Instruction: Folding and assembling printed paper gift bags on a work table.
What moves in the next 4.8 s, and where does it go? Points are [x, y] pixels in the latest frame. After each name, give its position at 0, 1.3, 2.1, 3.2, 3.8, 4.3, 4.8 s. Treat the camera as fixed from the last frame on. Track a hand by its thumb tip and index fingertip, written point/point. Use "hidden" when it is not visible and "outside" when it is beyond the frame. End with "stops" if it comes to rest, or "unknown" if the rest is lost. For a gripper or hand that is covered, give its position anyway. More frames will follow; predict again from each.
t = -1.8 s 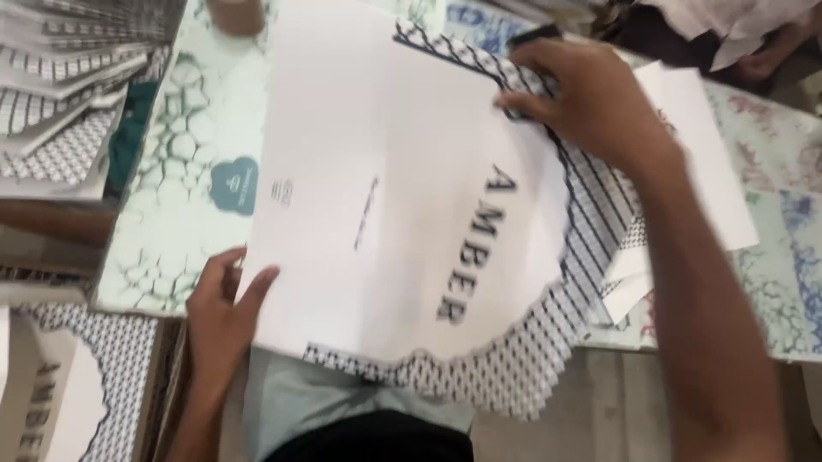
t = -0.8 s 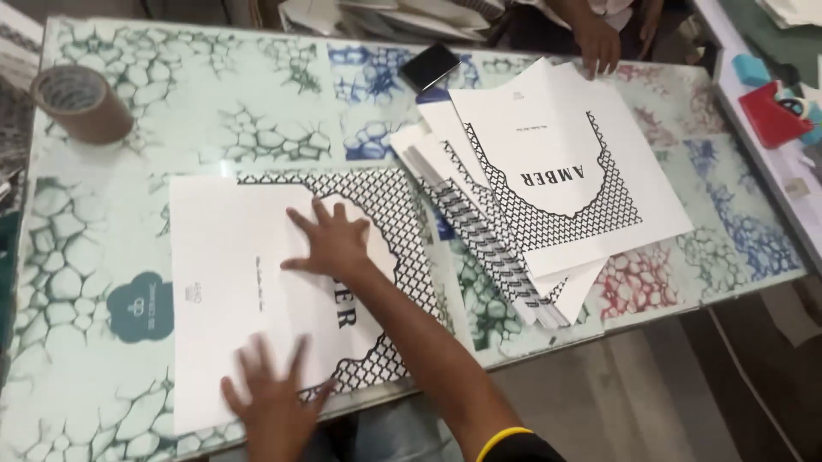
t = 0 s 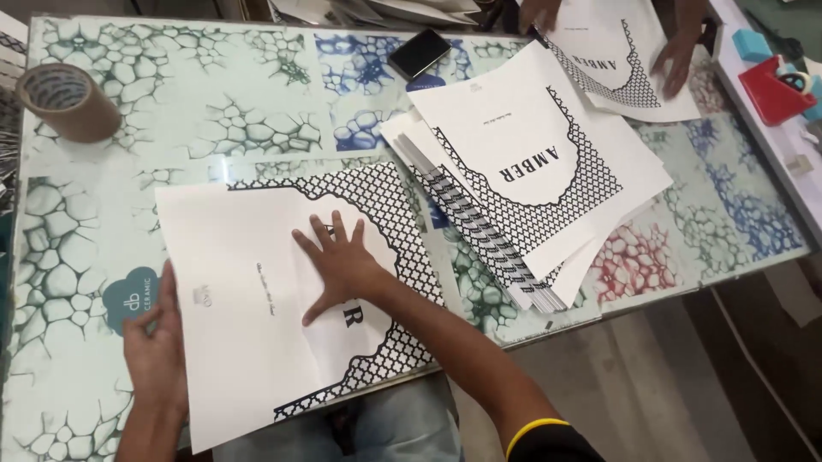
white AMBER paper bag: [298, 303] [304, 305] [283, 325] [332, 384] [337, 357] [328, 367] [331, 373]
left hand: [169, 303]/[191, 267] [256, 246]/[285, 234] [311, 285]/[274, 286] [300, 223]/[303, 179] [316, 262]/[335, 216] [286, 258]/[299, 239] [285, 242]/[283, 230]
right hand: [311, 328]/[299, 231] [296, 301]/[282, 232] [327, 274]/[297, 271] [334, 268]/[328, 268] [335, 258]/[322, 250] [332, 251]/[328, 240] [333, 247]/[347, 235]

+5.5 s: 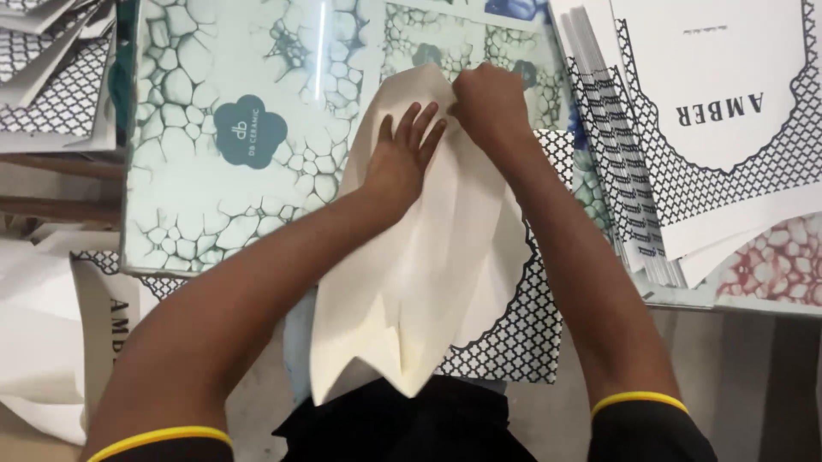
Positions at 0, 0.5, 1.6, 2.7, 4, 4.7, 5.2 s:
white AMBER paper bag: [434, 244] [443, 237] [447, 237] [450, 238] [454, 153] [463, 158] [461, 172]
left hand: [417, 166]/[441, 119] [424, 161]/[446, 118] [443, 181]/[435, 117] [422, 256]/[423, 204] [384, 251]/[354, 224] [381, 263]/[392, 253] [385, 285]/[399, 246]
right hand: [454, 112]/[469, 99] [458, 108]/[467, 93] [459, 114]/[455, 100] [461, 119]/[453, 113] [404, 262]/[412, 241] [414, 263]/[426, 237] [434, 284]/[430, 277]

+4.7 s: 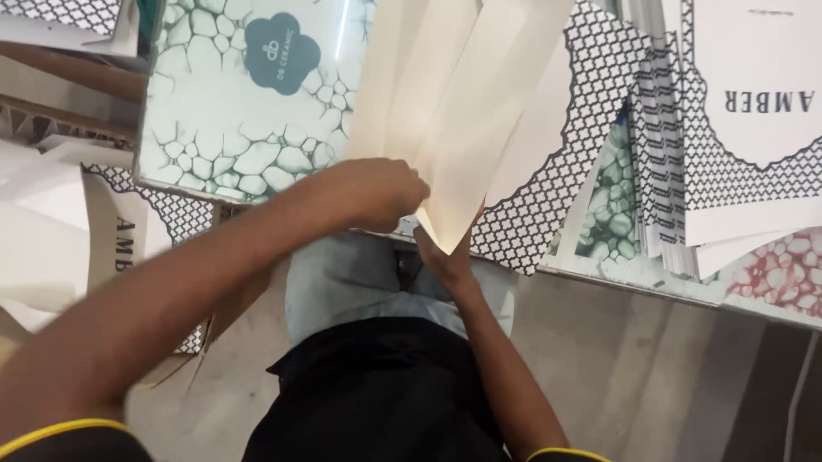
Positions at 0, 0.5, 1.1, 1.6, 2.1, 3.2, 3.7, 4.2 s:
white AMBER paper bag: [488, 118] [484, 131] [485, 114] [471, 108] [467, 110] [460, 182] [463, 177] [459, 175]
left hand: [387, 211]/[400, 204] [386, 239]/[406, 203] [378, 234]/[386, 217] [407, 184]/[412, 140] [421, 174]/[429, 127] [446, 80]/[469, 24] [459, 95]/[474, 32] [461, 95]/[481, 29]
right hand: [417, 224]/[434, 198] [439, 241]/[435, 234] [441, 234]/[437, 236] [424, 187]/[443, 152] [413, 201]/[436, 148] [491, 90]/[493, 37] [470, 111]/[497, 47] [470, 110]/[501, 42]

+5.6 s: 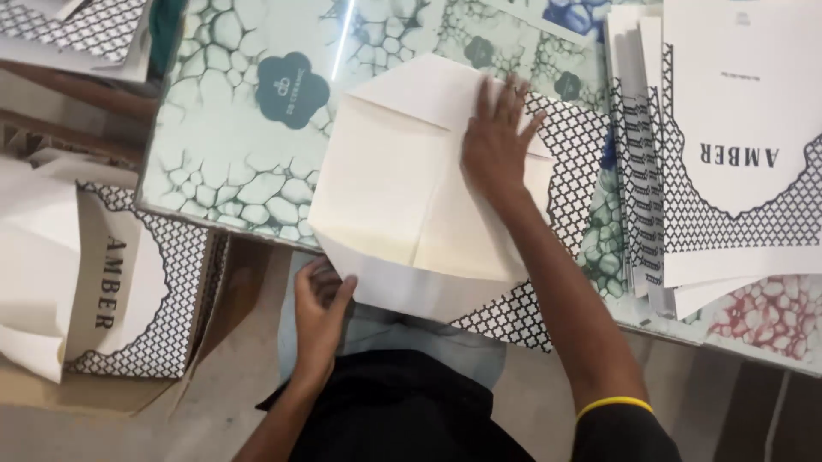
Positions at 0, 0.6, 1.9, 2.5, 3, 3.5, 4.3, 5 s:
white AMBER paper bag: [452, 203] [465, 211] [491, 214] [447, 212] [432, 227] [414, 199] [421, 175] [417, 171]
left hand: [351, 282]/[320, 264] [365, 266]/[344, 247] [435, 185]/[422, 131] [364, 214]/[369, 161] [403, 271]/[392, 218] [329, 240]/[333, 214] [332, 212]/[348, 166] [362, 209]/[386, 160]
right hand: [478, 131]/[484, 82] [417, 111]/[432, 78] [437, 98]/[450, 61] [499, 129]/[491, 83] [533, 198]/[507, 157] [537, 185]/[529, 157] [492, 142]/[535, 109] [463, 149]/[500, 91]

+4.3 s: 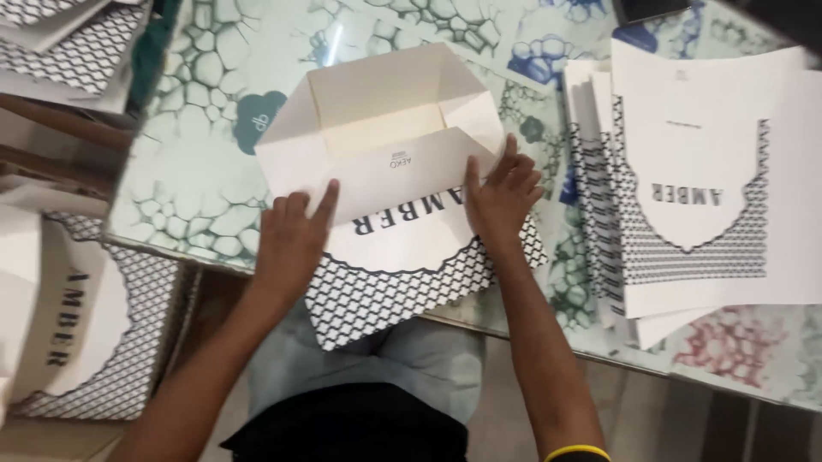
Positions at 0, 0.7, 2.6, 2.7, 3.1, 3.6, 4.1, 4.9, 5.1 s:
white AMBER paper bag: [405, 193] [398, 178] hidden hidden [123, 329] stops
white AMBER paper bag: [713, 182] [713, 182] [751, 187] [718, 201] [463, 196] [369, 184] [333, 167] [394, 159] [389, 151]
left hand: [314, 224]/[333, 180] [344, 223]/[370, 176] unknown
right hand: [472, 164]/[513, 136] [445, 169]/[481, 117] [617, 244]/[648, 207] [593, 263]/[612, 218] [394, 335]/[411, 270] [433, 313]/[456, 275] [576, 218]/[618, 182] [441, 319]/[465, 286] [452, 294]/[456, 279]

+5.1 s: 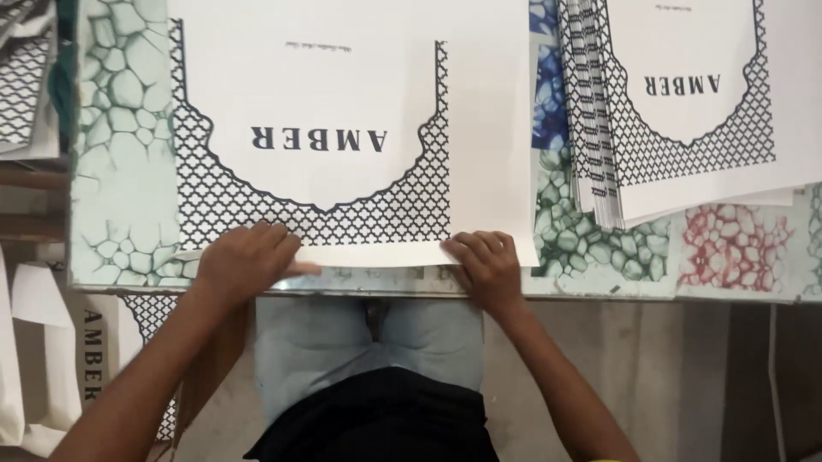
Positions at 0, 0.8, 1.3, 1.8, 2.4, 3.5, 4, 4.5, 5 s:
white AMBER paper bag: [353, 128] [343, 129] [354, 136] [339, 155] [350, 148] [315, 169] [306, 184] [462, 132] [785, 263]
left hand: [305, 262]/[279, 251] [239, 211]/[228, 165] [314, 277]/[305, 261] [354, 312]/[335, 289] [350, 310]/[331, 278] [99, 288]/[51, 261] [123, 174]/[87, 129] outside outside/[732, 382]
right hand: [446, 261]/[447, 245] [491, 191]/[506, 163] [478, 259]/[477, 250] [449, 281]/[450, 274] [391, 361]/[388, 345] [582, 212]/[564, 191] [498, 223]/[552, 174] [666, 214]/[758, 87] [652, 426]/outside

